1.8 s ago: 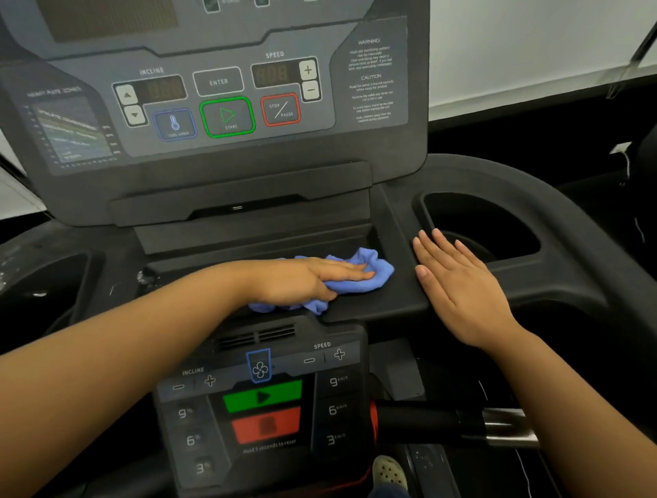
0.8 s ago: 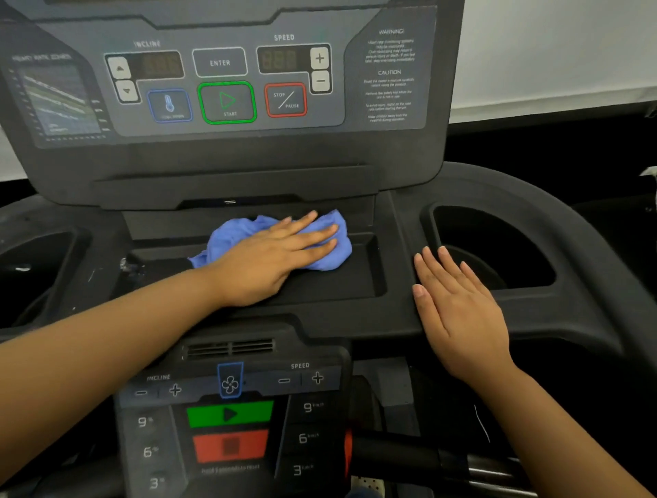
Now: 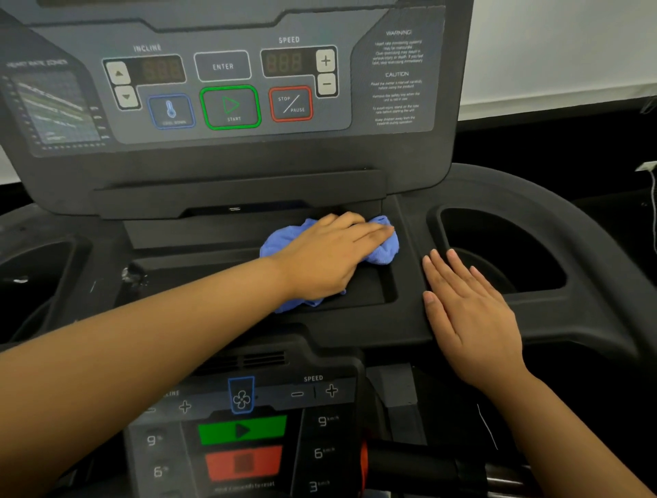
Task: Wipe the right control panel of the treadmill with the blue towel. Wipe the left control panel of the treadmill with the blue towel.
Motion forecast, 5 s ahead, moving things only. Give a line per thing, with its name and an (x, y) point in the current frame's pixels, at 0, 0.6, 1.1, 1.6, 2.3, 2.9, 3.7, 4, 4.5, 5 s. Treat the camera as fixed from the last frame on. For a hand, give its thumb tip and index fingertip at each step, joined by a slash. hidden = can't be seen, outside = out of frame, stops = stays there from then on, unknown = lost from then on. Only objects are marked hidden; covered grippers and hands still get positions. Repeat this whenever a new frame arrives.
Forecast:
blue towel: (326, 255) (254, 262) (285, 260) (328, 250) (297, 253) (211, 268) (166, 296) (165, 287) (145, 331) (79, 359)
left hand: (351, 255)/(384, 229) (275, 272)/(298, 235) (313, 266)/(337, 241) (365, 244)/(395, 208) (342, 264)/(359, 236) (254, 285)/(275, 247) (46, 361)/(42, 325) (75, 414)/(85, 403) (20, 459)/(53, 495) outside/(51, 493)
right hand: (428, 290)/(427, 257) (429, 290)/(428, 257) (424, 289)/(425, 258) (427, 290)/(428, 259) (428, 290)/(428, 257) (427, 296)/(430, 256) (200, 309)/(162, 281) (163, 316)/(134, 301) (160, 325)/(113, 326) (82, 372)/(47, 373)

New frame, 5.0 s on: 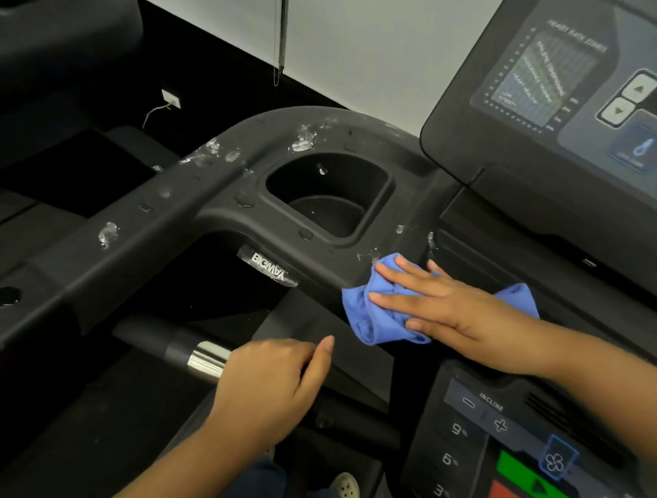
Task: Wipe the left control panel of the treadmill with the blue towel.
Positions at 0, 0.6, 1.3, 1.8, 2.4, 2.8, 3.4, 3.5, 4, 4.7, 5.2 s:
blue towel: (411, 303) (403, 226) (424, 291) (424, 245) (423, 188) (417, 200) (396, 273) (407, 278) (428, 240) (417, 185) (372, 247)
left hand: (329, 339)/(300, 376) (328, 339)/(290, 378) (326, 345)/(292, 380) (326, 351)/(301, 384) stops
right hand: (408, 316)/(369, 290) (388, 216)/(381, 202) (405, 299)/(404, 253) (422, 249)/(411, 214) (413, 158)/(387, 140) (397, 175)/(411, 182) (392, 296)/(371, 253) (407, 305)/(384, 258) (426, 237)/(418, 204) (407, 171)/(404, 165) (338, 247)/(371, 206)

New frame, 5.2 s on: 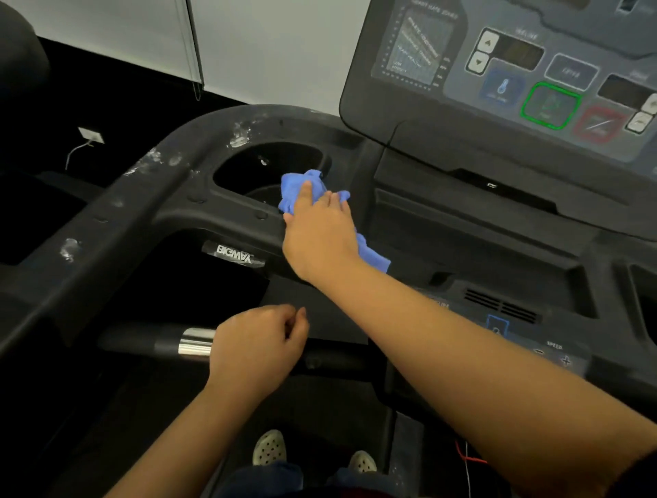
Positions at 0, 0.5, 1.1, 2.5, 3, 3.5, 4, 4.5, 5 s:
blue towel: (323, 214) (372, 232) (369, 223) hidden (342, 185) (332, 247) (289, 237) (217, 231) (289, 254)
right hand: (294, 220)/(314, 179) (379, 231)/(348, 221) (354, 195)/(348, 167) unknown

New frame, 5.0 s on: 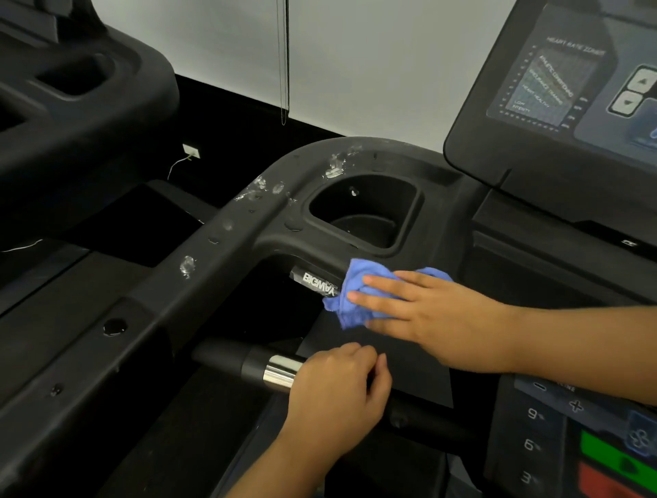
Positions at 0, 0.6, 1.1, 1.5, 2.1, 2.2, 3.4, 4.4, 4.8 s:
blue towel: (375, 292) (328, 242) (254, 235) (333, 268) (308, 244) (279, 221) (282, 187) (405, 169) (375, 173)
right hand: (416, 339)/(368, 321) (340, 275)/(307, 224) (292, 252)/(231, 239) (362, 294)/(316, 269) (306, 260)/(286, 227) (263, 239)/(254, 198) (265, 170)/(267, 168) (404, 160)/(444, 135) (366, 169)/(365, 173)

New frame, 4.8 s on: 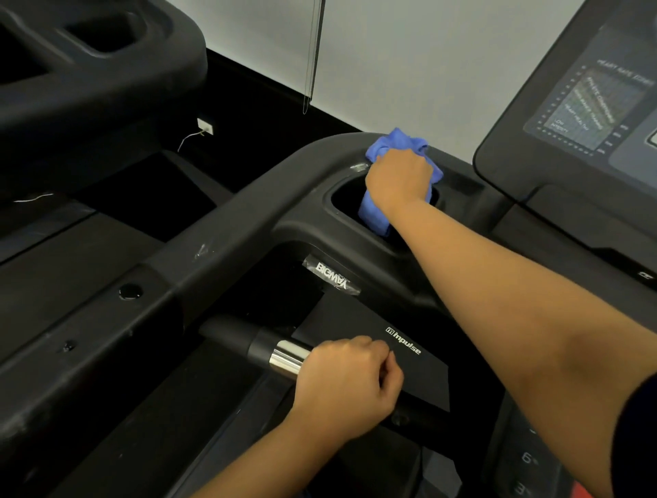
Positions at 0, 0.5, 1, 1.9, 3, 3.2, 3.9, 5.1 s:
blue towel: (398, 173) (330, 181) (378, 220) (338, 206) (439, 182) (444, 187) (333, 165) (418, 163)
left hand: (392, 358)/(371, 379) (390, 343)/(368, 364) (342, 160)/(346, 185) (344, 215)/(352, 170) (461, 168)/(473, 175) (442, 180)/(443, 189) (335, 171)/(341, 163) (429, 167)/(447, 166)
right hand: (391, 167)/(388, 171) (315, 174)/(322, 189) (321, 211)/(313, 197) (491, 313)/(500, 271) (506, 307)/(505, 270) (505, 338)/(505, 320) (509, 348)/(510, 330) (501, 347)/(505, 320)

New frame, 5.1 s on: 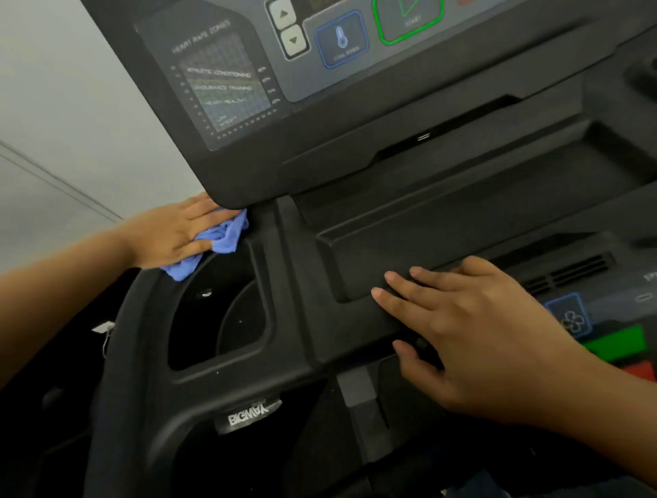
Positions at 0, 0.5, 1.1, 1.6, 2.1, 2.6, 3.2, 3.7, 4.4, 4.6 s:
blue towel: (211, 239) (259, 223) (228, 224) (160, 288) (164, 342) (195, 261) (275, 235) (302, 298) (192, 370) (183, 346)
left hand: (220, 236)/(238, 207) (296, 198)/(249, 234) (244, 207)/(235, 194) (160, 295)/(129, 269) (170, 353)/(180, 301) (209, 257)/(225, 219) (285, 198)/(286, 209) (323, 302)/(293, 258) (183, 358)/(162, 337) (154, 330)/(155, 308)

